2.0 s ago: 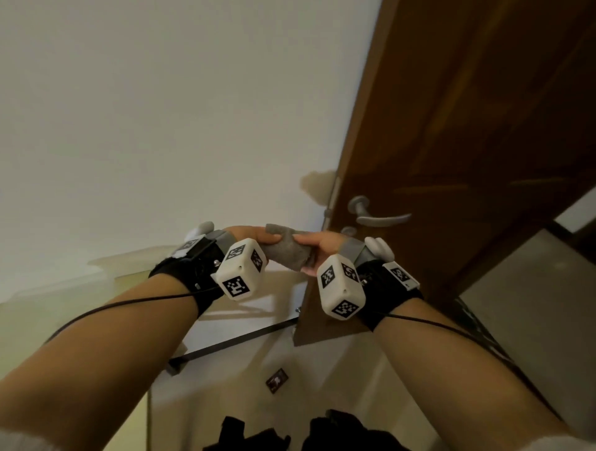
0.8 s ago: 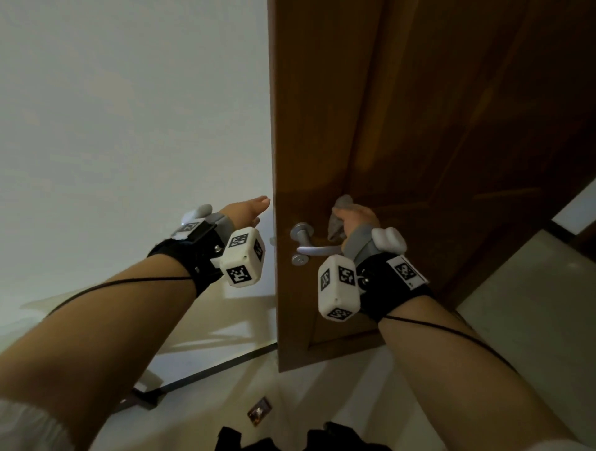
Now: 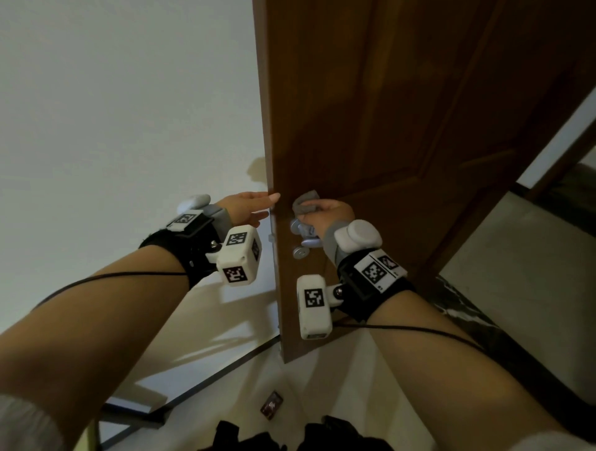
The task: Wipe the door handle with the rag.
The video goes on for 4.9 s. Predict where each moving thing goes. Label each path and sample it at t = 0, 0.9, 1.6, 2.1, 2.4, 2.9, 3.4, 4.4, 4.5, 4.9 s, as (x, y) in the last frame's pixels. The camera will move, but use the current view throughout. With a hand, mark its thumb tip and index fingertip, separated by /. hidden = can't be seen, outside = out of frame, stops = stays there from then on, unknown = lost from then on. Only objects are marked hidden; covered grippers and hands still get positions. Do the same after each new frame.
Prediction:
gray rag: (305, 202) (289, 202) (307, 208) (324, 199) (326, 189) (298, 215) (293, 218) (331, 218) (321, 226) (312, 210)
brown wooden door with silver handles: (391, 153) (391, 125) (418, 105) (402, 100) (395, 105) (397, 107) (411, 93) (429, 61) (428, 59) (419, 52)
left hand: (279, 199)/(273, 199) (274, 183)/(273, 178) (296, 160)/(287, 152) (283, 163)/(267, 156) (282, 172)/(265, 163) (284, 173)/(265, 162) (281, 170)/(261, 159) (296, 158)/(275, 148) (297, 159)/(275, 149) (294, 156)/(272, 145)
right hand: (303, 220)/(298, 212) (288, 215)/(279, 208) (304, 214)/(306, 207) (316, 199)/(320, 190) (317, 205)/(319, 191) (302, 214)/(301, 206) (298, 218)/(297, 217) (336, 218)/(337, 216) (332, 224)/(333, 222) (328, 213)/(320, 212)

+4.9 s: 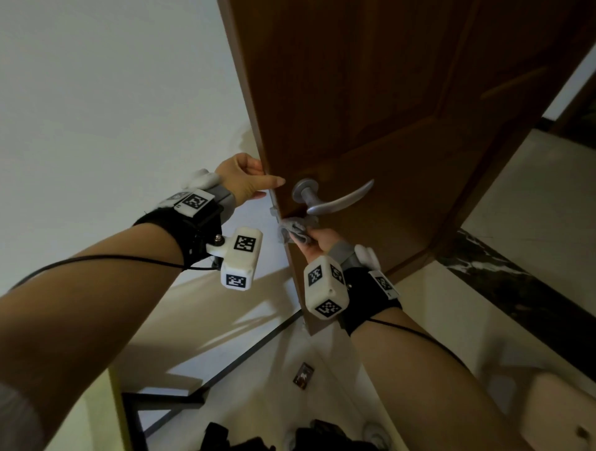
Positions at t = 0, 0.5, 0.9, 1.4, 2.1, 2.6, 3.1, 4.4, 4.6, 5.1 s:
gray rag: (295, 229) (294, 221) (306, 225) (334, 216) (320, 189) (282, 204) (297, 197) (244, 233) (251, 227) (248, 220)
brown wooden door with silver handles: (391, 121) (380, 123) (375, 122) (356, 126) (341, 123) (341, 118) (366, 122) (353, 144) (353, 144) (349, 153)
left hand: (282, 180)/(263, 169) (274, 186)/(255, 176) (272, 186)/(254, 178) (258, 192)/(240, 184) (246, 190)/(226, 182) (243, 186)/(224, 178) (257, 188)/(247, 180) (253, 237)/(253, 224) (238, 231)/(242, 224) (247, 220)/(235, 220)
right hand: (310, 232)/(303, 230) (306, 224)/(304, 215) (314, 223)/(306, 212) (339, 217)/(333, 211) (317, 192)/(320, 186) (279, 197)/(283, 204) (298, 186)/(297, 185) (263, 236)/(257, 226) (285, 223)/(275, 222) (301, 226)/(294, 225)

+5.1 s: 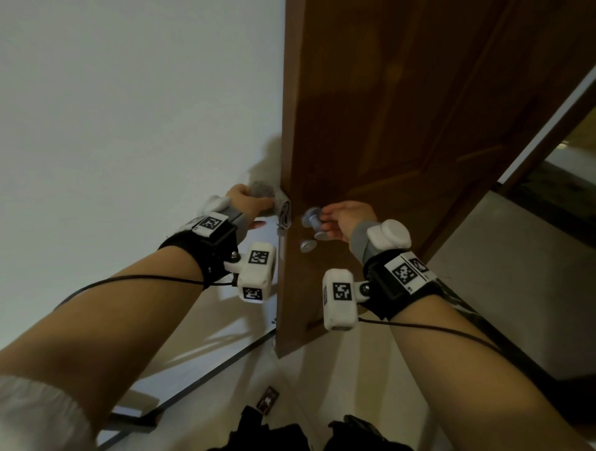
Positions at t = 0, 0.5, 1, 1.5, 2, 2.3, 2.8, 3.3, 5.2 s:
gray rag: (275, 201) (294, 212) (304, 225) (322, 262) (354, 321) (367, 329) (406, 325) (430, 346) (528, 374)
brown wooden door with silver handles: (400, 151) (418, 168) (440, 173) (483, 224) (539, 282) (571, 289) outside (590, 316) hidden
left hand: (274, 201)/(261, 199) (289, 222)/(288, 212) (307, 241)/(294, 230) (317, 266)/(312, 264) (349, 326)/(344, 324) (364, 339)/(360, 332) (397, 334)/(404, 325) (423, 350)/(432, 340) (540, 386)/(533, 355)
right hand: (331, 218)/(321, 215) (350, 227)/(344, 224) (359, 223)/(353, 219) (379, 273)/(376, 270) (423, 315)/(420, 312) (438, 318)/(445, 324) (469, 354)/(493, 356) (500, 368)/(520, 379) unknown

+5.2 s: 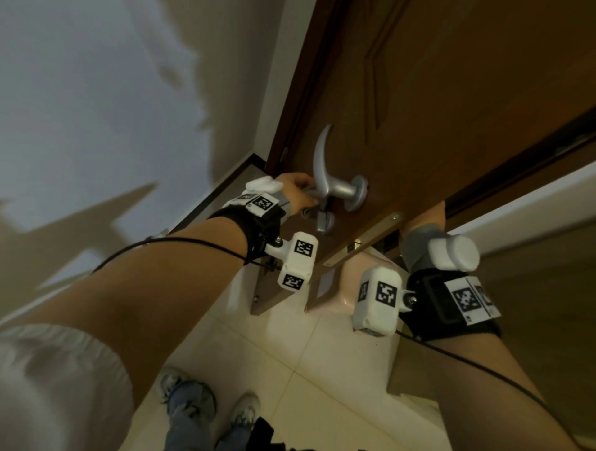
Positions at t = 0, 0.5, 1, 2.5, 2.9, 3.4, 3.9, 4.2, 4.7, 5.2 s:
gray rag: (312, 202) (336, 222) (342, 211) (381, 198) (370, 176) (339, 161) (353, 199) (359, 217) (354, 204) (376, 198)
brown wooden door with silver handles: hidden hidden (430, 108) (469, 105) (450, 116) (425, 130) (403, 134) (395, 141) (388, 140) (394, 115)
left hand: (317, 205)/(314, 188) (333, 224)/(340, 218) (342, 213)/(345, 206) (372, 192)/(380, 182) (352, 184)/(362, 175) (340, 165)/(344, 155) (352, 205)/(352, 193) (359, 222)/(356, 205) (350, 202)/(355, 201) (364, 205)/(384, 199)

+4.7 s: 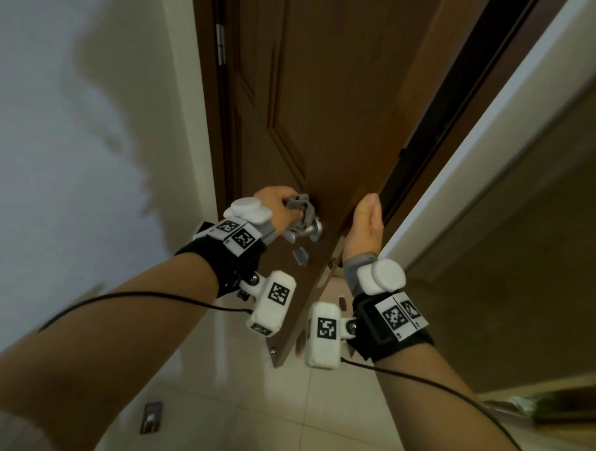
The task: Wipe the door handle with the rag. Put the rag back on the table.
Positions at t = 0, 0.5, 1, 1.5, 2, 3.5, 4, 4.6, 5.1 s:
gray rag: (302, 214) (320, 206) (300, 238) (230, 254) (186, 245) outside outside hidden hidden
brown wooden door with silver handles: (320, 144) (322, 118) (302, 111) (252, 97) (186, 84) outside hidden hidden hidden
left hand: (298, 212)/(302, 211) (309, 214)/(329, 205) (285, 262)/(300, 258) (214, 260)/(226, 244) (163, 250)/(171, 238) outside unknown
right hand: (366, 196)/(360, 183) (377, 170)/(372, 154) (361, 172)/(354, 157) (322, 166)/(311, 147) (265, 155)/(257, 137) outside unknown

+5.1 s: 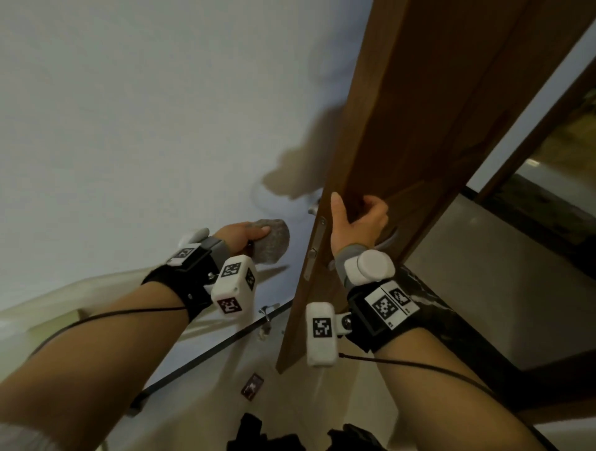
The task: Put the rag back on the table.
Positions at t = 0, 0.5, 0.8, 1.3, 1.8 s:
gray rag: (271, 241) (278, 259) (300, 299) outside outside
brown wooden door with silver handles: (414, 149) (489, 190) stops
left hand: (265, 231)/(266, 232) (277, 246)/(274, 245) (301, 277)/(302, 273) outside/(430, 441) outside
right hand: (332, 195)/(359, 197) (298, 244)/(298, 234) (318, 292)/(317, 281) outside outside

